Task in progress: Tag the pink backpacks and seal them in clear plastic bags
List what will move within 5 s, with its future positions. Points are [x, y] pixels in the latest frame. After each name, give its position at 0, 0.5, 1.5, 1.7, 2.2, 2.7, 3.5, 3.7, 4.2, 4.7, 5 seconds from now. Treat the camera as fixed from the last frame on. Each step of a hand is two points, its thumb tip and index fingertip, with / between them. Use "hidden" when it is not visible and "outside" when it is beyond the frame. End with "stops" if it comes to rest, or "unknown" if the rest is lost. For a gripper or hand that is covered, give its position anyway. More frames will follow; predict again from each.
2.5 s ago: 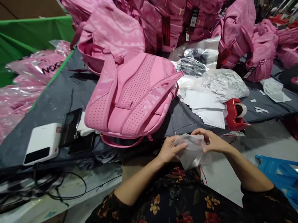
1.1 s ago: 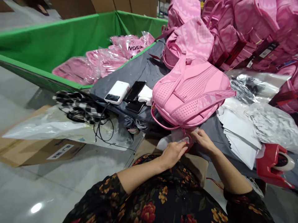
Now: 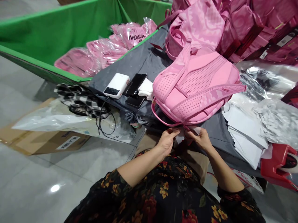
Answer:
white tissue paper sheet: [183, 134] [187, 133] [182, 130] [184, 129] [182, 129] [183, 130] [184, 131] [186, 131] [187, 136] [186, 143] [191, 147]
left hand: [182, 129]/[180, 128] [184, 128]/[181, 125] [183, 129]/[180, 126] [183, 128]/[180, 126] [181, 129]/[179, 127] [185, 130]/[183, 128] [186, 131]/[184, 129] [188, 132]/[187, 129] [190, 135]/[185, 132] stops
right hand: [187, 131]/[189, 137] [195, 129]/[193, 129] [182, 135]/[179, 133] [182, 136]/[179, 133] [184, 125]/[184, 130] [180, 132]/[181, 130] [186, 128]/[187, 133] [186, 127]/[186, 131] [185, 142]/[189, 139] [186, 157]/[190, 156] [208, 164]/[206, 166]

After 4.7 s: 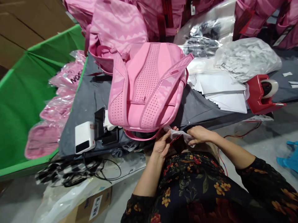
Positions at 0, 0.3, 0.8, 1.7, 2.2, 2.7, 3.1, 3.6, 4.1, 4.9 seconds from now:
pink backpack: [148, 87] [148, 87] [148, 87] [148, 87] [148, 87] [148, 87] [148, 87] [157, 93] [172, 112] [164, 114]
white tissue paper sheet: [179, 135] [185, 135] [182, 132] [175, 131] [173, 130] [172, 131] [170, 131] [190, 140] hidden hidden
left hand: [173, 129]/[170, 127] [173, 129]/[170, 128] [174, 129]/[169, 128] [174, 128]/[171, 126] [169, 129]/[169, 126] [168, 128]/[168, 126] [169, 127]/[167, 126] [169, 158]/[168, 149] [124, 65]/[118, 68] [92, 45]/[92, 57]
right hand: [189, 145]/[191, 141] [209, 137]/[209, 139] [275, 98]/[278, 105] [179, 130]/[184, 130] [172, 125]/[173, 127] [174, 127]/[173, 126] [168, 128]/[178, 133] [183, 136]/[185, 137] [202, 99]/[199, 101] [117, 66]/[116, 67]

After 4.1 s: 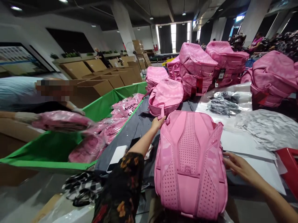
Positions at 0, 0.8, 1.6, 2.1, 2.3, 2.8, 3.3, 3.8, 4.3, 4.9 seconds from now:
pink backpack: [190, 161] [181, 159] [182, 156] [182, 154] [182, 154] [184, 155] [182, 155] [183, 158] [185, 167] [183, 162]
left hand: [165, 117]/[161, 119] [155, 108]/[151, 113] [186, 112]/[187, 111] [201, 124]/[202, 120] [200, 124]/[201, 119] [216, 112]/[217, 114] [196, 157]/[196, 165] [174, 116]/[169, 112] [171, 131]/[172, 125] [180, 126]/[176, 120]
right hand: [220, 159]/[218, 157] [161, 118]/[159, 117] [204, 113]/[205, 116] [203, 116]/[205, 116] [202, 116]/[206, 117] [216, 104]/[221, 105] [187, 108]/[190, 108] [185, 117]/[186, 112] [189, 130]/[187, 127] [184, 122]/[183, 120]

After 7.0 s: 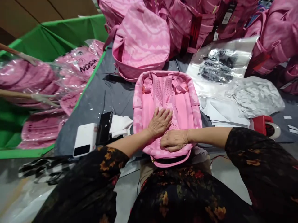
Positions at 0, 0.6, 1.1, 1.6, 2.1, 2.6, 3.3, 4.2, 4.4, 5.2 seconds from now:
pink backpack: [167, 115] [173, 128] [171, 132] [174, 131] [175, 130] [177, 135] [177, 135] [177, 135] [177, 135] [174, 131]
clear plastic bag: hidden hidden hidden [218, 73] [219, 71] [196, 89] [190, 103] [197, 102] [208, 64] [169, 74]
left hand: [172, 121]/[174, 114] [178, 133]/[171, 117] [177, 107]/[176, 96] [177, 108]/[176, 97] [177, 108]/[176, 96] [173, 100]/[172, 107] [157, 107]/[162, 104] [160, 102]/[159, 101] [137, 19]/[149, 35] [146, 97]/[145, 101]
right hand: [166, 150]/[165, 151] [177, 111]/[172, 104] [181, 102]/[181, 95] [202, 88]/[204, 89] [220, 69]/[217, 75] [180, 98]/[183, 104] [207, 110]/[205, 109] [234, 113]/[238, 115] [272, 64]/[254, 78] [192, 96]/[192, 97]

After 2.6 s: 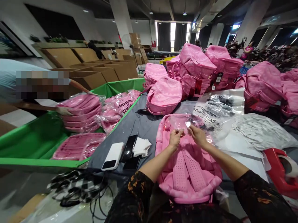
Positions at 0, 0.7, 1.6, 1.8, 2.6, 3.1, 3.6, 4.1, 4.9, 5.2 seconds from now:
pink backpack: [186, 158] [186, 158] [186, 158] [186, 158] [184, 155] [193, 164] [192, 165] [189, 145] [189, 130] [189, 130]
clear plastic bag: [200, 121] [197, 131] [202, 131] [207, 105] [180, 110] [191, 130] [193, 165] [189, 147] [185, 141] [185, 139]
red hang tag: hidden hidden hidden hidden hidden hidden hidden hidden [205, 184] [215, 185]
left hand: [183, 128]/[183, 134] [172, 132]/[175, 130] [173, 129]/[173, 128] [167, 88]/[171, 93] [163, 125]/[162, 129] [148, 152]/[150, 147] [157, 196]/[158, 191] [168, 169]/[169, 168] [202, 175]/[200, 174] [212, 183]/[215, 181]
right hand: [189, 126]/[191, 131] [212, 137]/[209, 137] [237, 142]/[242, 144] [248, 106]/[241, 114] [199, 127]/[198, 128] [229, 159]/[224, 150] [234, 199]/[229, 196] [213, 177]/[215, 183] [217, 175]/[215, 176] [220, 188]/[216, 180]

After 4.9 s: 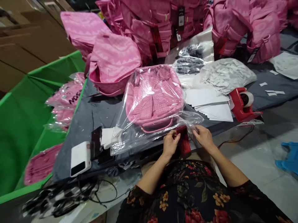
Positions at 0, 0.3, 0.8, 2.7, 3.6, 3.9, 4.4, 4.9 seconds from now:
clear plastic bag: [154, 110] [154, 108] [154, 108] [161, 107] [159, 112] [161, 110] stops
red hang tag: [183, 140] [191, 138] [193, 147] hidden hidden hidden hidden hidden
left hand: [180, 134]/[179, 134] [188, 137]/[191, 135] [191, 143]/[189, 142] [199, 106]/[198, 102] [127, 170]/[124, 173] [123, 153]/[126, 155] [122, 145]/[125, 150] [126, 156]/[123, 150]
right hand: [193, 129]/[192, 130] [196, 138]/[192, 133] [197, 152]/[194, 144] [212, 120]/[211, 118] [217, 135]/[219, 135] [209, 119]/[207, 126] [205, 115]/[205, 122] [210, 130]/[211, 124]

